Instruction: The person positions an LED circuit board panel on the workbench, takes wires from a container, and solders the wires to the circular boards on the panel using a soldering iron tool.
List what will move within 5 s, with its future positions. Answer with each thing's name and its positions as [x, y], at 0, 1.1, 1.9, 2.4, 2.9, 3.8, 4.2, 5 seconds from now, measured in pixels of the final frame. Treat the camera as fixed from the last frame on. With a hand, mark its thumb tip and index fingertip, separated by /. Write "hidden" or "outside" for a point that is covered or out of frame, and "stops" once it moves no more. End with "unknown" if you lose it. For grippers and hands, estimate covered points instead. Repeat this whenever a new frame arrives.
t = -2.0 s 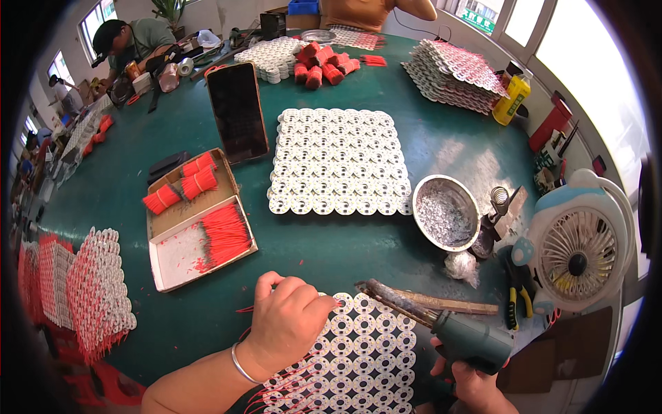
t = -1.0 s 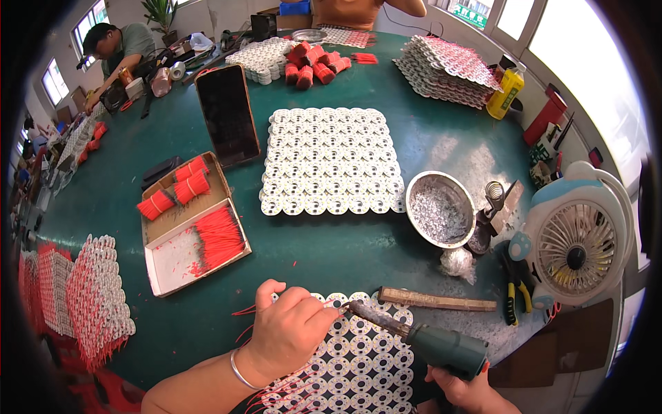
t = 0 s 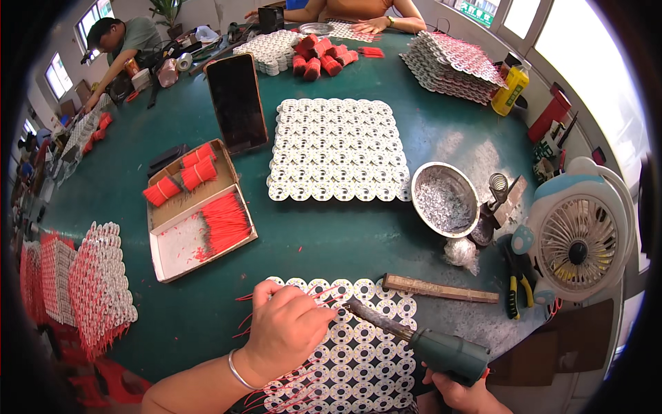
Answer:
green soldering gun: [434, 347] [443, 354] [446, 351] [480, 316] [488, 317] [477, 318] [477, 311] [490, 313]
left hand: [323, 320]/[331, 319] [327, 326]/[333, 322] [331, 326]/[335, 322] outside unknown
right hand: [429, 367]/[427, 359] [435, 378]/[433, 363] [440, 377]/[437, 356] [485, 344]/[464, 321] [485, 341]/[466, 315] [475, 341]/[460, 315] [480, 338]/[463, 313] [492, 335]/[472, 311]

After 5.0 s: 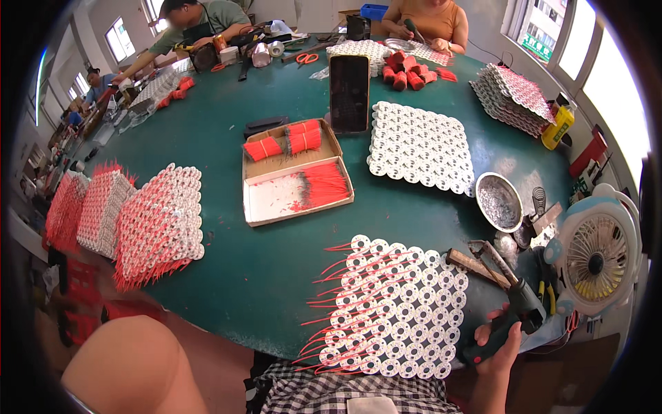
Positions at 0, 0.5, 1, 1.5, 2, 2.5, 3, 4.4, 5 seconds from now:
green soldering gun: [520, 304] [518, 304] [516, 303] [519, 304] [519, 303] [516, 313] [459, 340] [476, 365] [459, 365]
small bunch of red wires: hidden hidden [323, 180] [320, 194] [317, 212] [384, 336] [407, 352] [401, 299] [402, 299]
left hand: [137, 325]/[136, 315] [329, 176]/[330, 166] [323, 181]/[320, 174] [327, 178]/[329, 179] [305, 208]/[314, 205] [377, 341]/[386, 335] [408, 360]/[415, 359] [391, 304]/[395, 301] [391, 304]/[395, 299]
right hand: [520, 323]/[506, 303] [516, 327]/[502, 306] [515, 325]/[500, 306] [520, 322]/[507, 304] [518, 325]/[503, 304] [510, 345]/[493, 310] [455, 374]/[436, 331] [455, 386]/[456, 366] [432, 392]/[452, 360]

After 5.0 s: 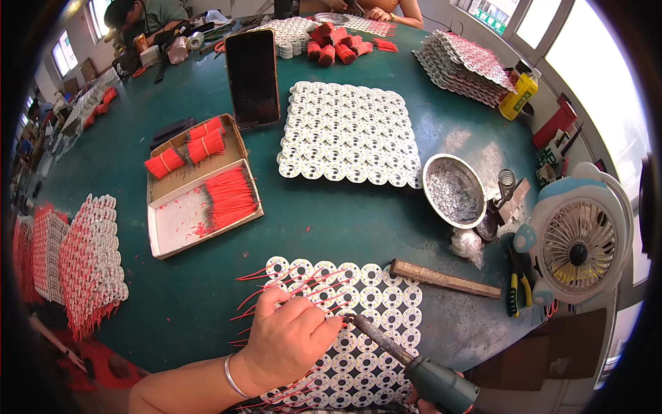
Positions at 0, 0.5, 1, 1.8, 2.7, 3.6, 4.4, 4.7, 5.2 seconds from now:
green soldering gun: [427, 376] [430, 380] [433, 383] [446, 393] [420, 395] [425, 400] [439, 396] [423, 395] [444, 394]
small bunch of red wires: [342, 323] [341, 323] [347, 329] [344, 329] [342, 341] [345, 346] stops
left hand: [331, 331]/[334, 325] [330, 330]/[332, 325] [339, 335]/[337, 334] [336, 336]/[334, 333] [330, 349]/[334, 344] [334, 356]/[340, 350] stops

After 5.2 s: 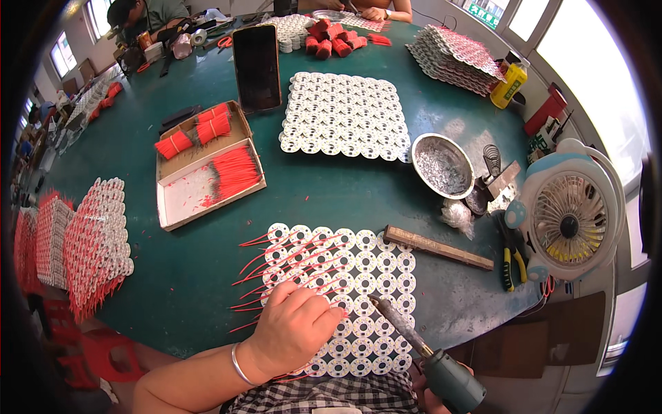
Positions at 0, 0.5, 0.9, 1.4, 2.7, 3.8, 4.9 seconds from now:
green soldering gun: [443, 371] [431, 376] [425, 378] [442, 380] [448, 384] [444, 382] hidden
small bunch of red wires: [342, 314] [333, 333] [337, 327] [337, 324] [342, 335] [332, 344] [338, 350]
left hand: [330, 320]/[335, 315] [319, 340]/[324, 332] [325, 336]/[329, 329] [324, 336]/[328, 327] [335, 343]/[337, 337] [322, 357]/[328, 347] [330, 358]/[334, 353]
right hand: [409, 383]/[422, 359] [409, 387]/[415, 369] [405, 391]/[412, 372] [410, 394]/[420, 371] [421, 403]/[435, 373] [411, 400]/[418, 380] unknown

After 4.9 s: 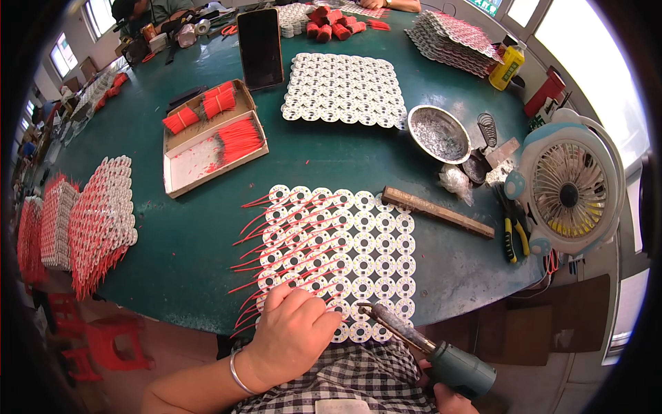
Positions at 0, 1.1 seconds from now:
small bunch of red wires: [339, 318] [329, 328]
left hand: [331, 326]/[334, 321] [323, 340]/[325, 333]

